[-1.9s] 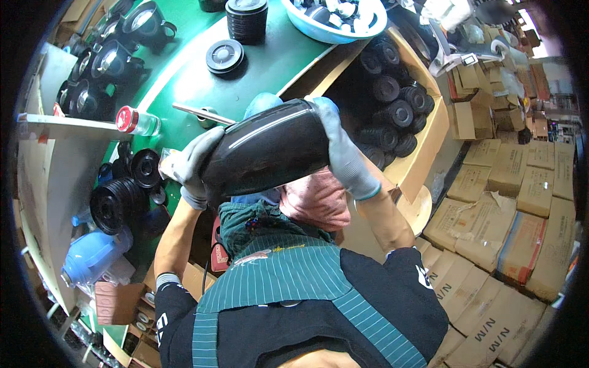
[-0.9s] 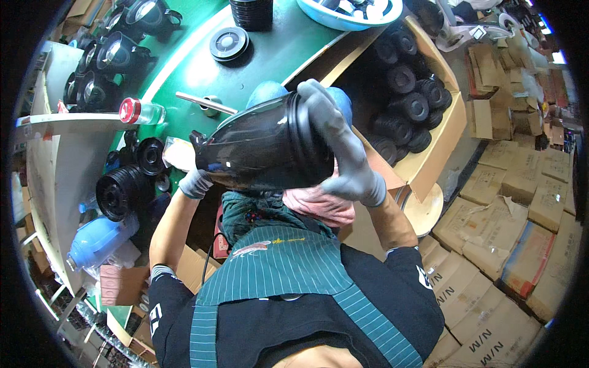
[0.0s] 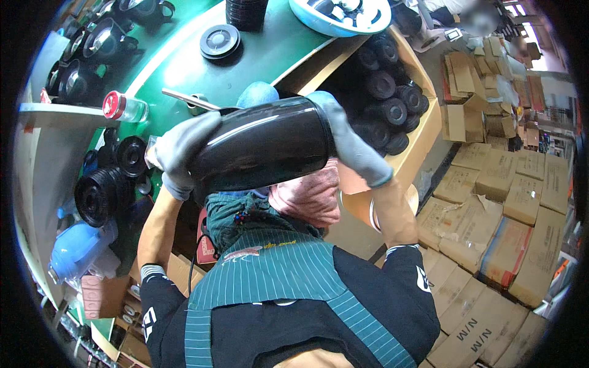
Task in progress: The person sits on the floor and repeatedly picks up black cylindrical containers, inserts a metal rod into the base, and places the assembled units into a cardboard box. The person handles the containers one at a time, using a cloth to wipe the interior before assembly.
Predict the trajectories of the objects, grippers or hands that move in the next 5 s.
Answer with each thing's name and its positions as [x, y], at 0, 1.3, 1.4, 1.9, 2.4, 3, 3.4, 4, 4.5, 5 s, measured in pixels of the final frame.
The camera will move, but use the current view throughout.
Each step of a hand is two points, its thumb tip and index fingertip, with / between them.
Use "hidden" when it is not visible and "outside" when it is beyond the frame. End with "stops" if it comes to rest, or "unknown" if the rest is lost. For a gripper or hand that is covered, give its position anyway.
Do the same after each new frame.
black thermos jug: [260, 145] [262, 153] [260, 150] [267, 155] [310, 126] [324, 134] [321, 158] [276, 184] stops
metal T-handle socket wrench: [196, 101] [196, 101] [196, 101] [196, 101] [196, 101] [196, 101] [196, 101] [218, 86] [291, 152] [277, 156]
round black base cap: [327, 127] [322, 142] [325, 139] [326, 143] [340, 137] [357, 130] [369, 125] [282, 169] [282, 169] [272, 178]
left hand: [211, 142]/[211, 114] [216, 154]/[218, 127] [212, 146]/[214, 123] [239, 155]/[242, 127] [280, 144]/[278, 96] [296, 175]/[294, 135] [273, 216]/[278, 202] [213, 107]/[210, 87] [293, 183]/[284, 127] [269, 101]/[281, 133]
right hand: [324, 106]/[301, 104] [320, 116]/[298, 111] [322, 127]/[305, 118] [329, 138]/[312, 116] [351, 135]/[328, 121] [309, 167]/[343, 128] [393, 132]/[361, 103] [326, 134]/[313, 107] [295, 122]/[301, 118] [319, 197]/[316, 202]

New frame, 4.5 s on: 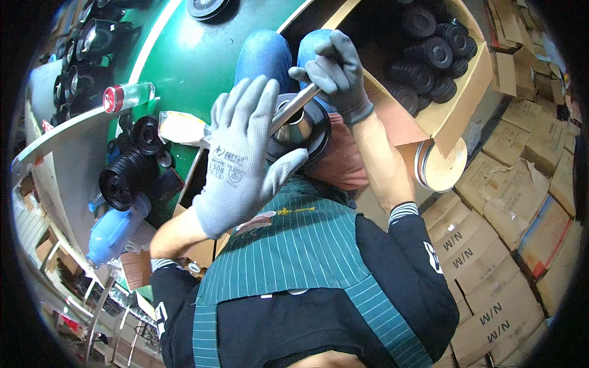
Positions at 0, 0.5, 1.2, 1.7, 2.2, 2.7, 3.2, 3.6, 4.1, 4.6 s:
black thermos jug: [299, 136] [299, 136] [299, 136] [299, 136] [299, 136] [299, 136] [299, 136] [299, 153] [270, 74] outside
metal T-handle socket wrench: [293, 112] [276, 120] [268, 150] [276, 128] [281, 114] [289, 138] [286, 128] [188, 59] [178, 64] [178, 64]
round black base cap: [300, 129] [287, 139] [281, 138] [305, 135] [289, 130] [287, 137] [293, 134] [300, 142] [343, 25] hidden
left hand: [297, 151]/[274, 85] [262, 53]/[289, 87] [241, 8]/[254, 6] [298, 127]/[270, 136] [301, 137]/[256, 137] [280, 153]/[260, 126] [279, 131]/[267, 97] [196, 74]/[185, 86] [210, 131]/[167, 106] outside
right hand: [302, 72]/[311, 66] [330, 168]/[329, 172] [293, 50]/[236, 67] [293, 20]/[241, 34] [307, 44]/[315, 66] [357, 115]/[359, 145] [361, 154]/[342, 162] [300, 194]/[298, 134] [338, 70]/[327, 34] [269, 2]/[241, 10]

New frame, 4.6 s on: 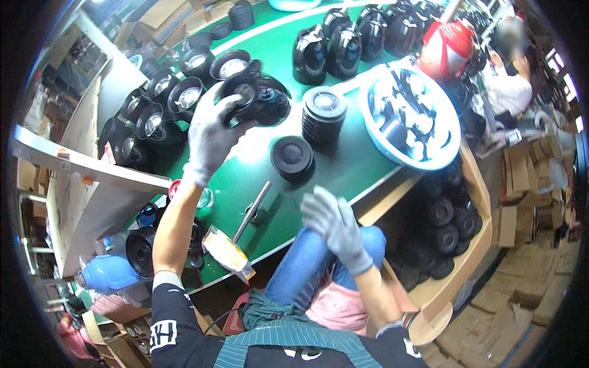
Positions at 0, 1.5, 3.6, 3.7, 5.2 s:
black thermos jug: [258, 99] [285, 69] [285, 69] [285, 69] hidden
black thermos jug: [230, 68] [265, 212] [284, 239] [281, 238] [303, 270]
round black base cap: [292, 155] [292, 155] [347, 273] [345, 280] [348, 294]
left hand: [253, 125]/[244, 98] [201, 244]/[191, 226] [240, 245]/[255, 226] [250, 247]/[258, 226] [260, 285]/[267, 260]
right hand: [344, 200]/[319, 188] [273, 261]/[274, 250] [352, 269]/[350, 237] [343, 277]/[350, 237] [346, 265]/[323, 254]

